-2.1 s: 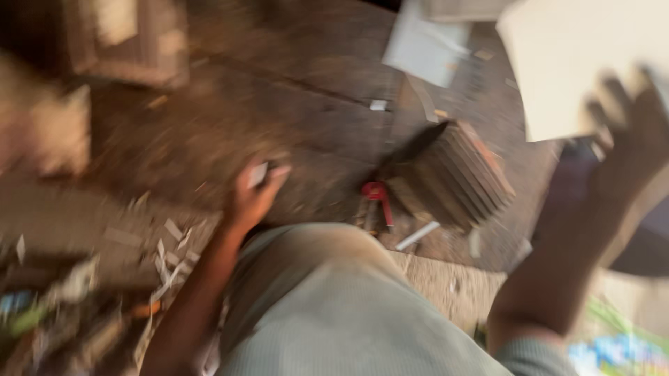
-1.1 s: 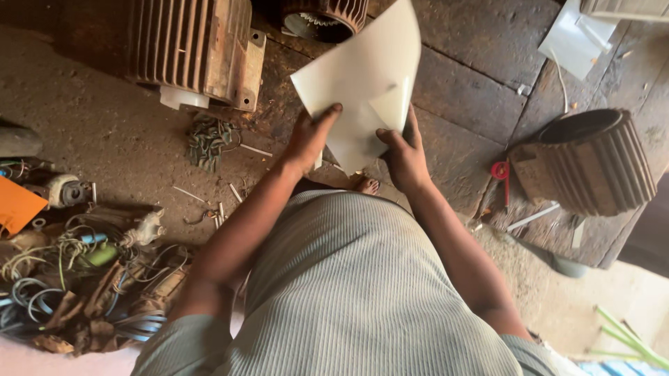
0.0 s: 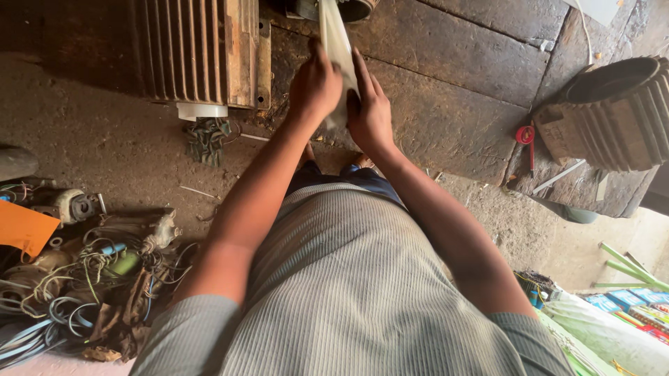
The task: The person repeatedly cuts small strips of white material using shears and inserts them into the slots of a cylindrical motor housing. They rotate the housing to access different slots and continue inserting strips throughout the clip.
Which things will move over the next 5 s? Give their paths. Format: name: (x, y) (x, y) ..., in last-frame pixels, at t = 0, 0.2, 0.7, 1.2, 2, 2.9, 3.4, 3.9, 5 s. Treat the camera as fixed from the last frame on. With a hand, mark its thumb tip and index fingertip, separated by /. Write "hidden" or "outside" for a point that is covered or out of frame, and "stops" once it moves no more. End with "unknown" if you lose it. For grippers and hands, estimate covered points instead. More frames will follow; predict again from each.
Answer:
small white insulation sheet: (336, 47) (345, 34) (330, 28) (332, 3) (332, 3) (332, 3) (332, 3) (332, 3) hidden
ribbed cylindrical motor housing: (612, 115) (612, 115) (612, 115) (612, 115) (612, 115) (668, 70) (656, 79) hidden hidden
red round-headed tool with metal rod: (525, 135) (525, 135) (525, 135) (525, 135) (525, 135) (544, 127) (555, 123) (555, 123) hidden
small white insulation strip: hidden hidden hidden (316, 90) (466, 141) (481, 126) hidden hidden hidden
left hand: (331, 58)/(315, 38) (340, 25)/outside (326, 47)/(315, 54) (324, 12)/(321, 28) (485, 148)/(478, 133) (535, 137)/(540, 111) (373, 190)/(365, 184) (320, 312)/(319, 313) (83, 291)/(87, 292)
right hand: (351, 92)/(357, 45) (351, 66)/(365, 18) (342, 58)/(349, 23) (419, 165)/(419, 150) (529, 163)/(541, 158) outside unknown

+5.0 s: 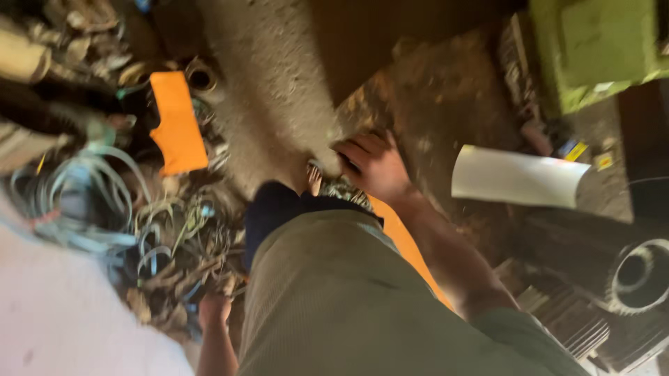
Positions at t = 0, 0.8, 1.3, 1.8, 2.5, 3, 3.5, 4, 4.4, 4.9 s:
large white insulation sheet: hidden outside outside outside outside (287, 139) (272, 261) outside outside (522, 335)
left hand: (234, 283)/(227, 280) (147, 25)/(145, 33) outside outside outside outside (302, 229)/(329, 262) outside outside outside/(496, 375)
right hand: (339, 157)/(336, 149) outside outside outside outside (222, 136)/(236, 135) (260, 334)/(282, 335) outside outside outside

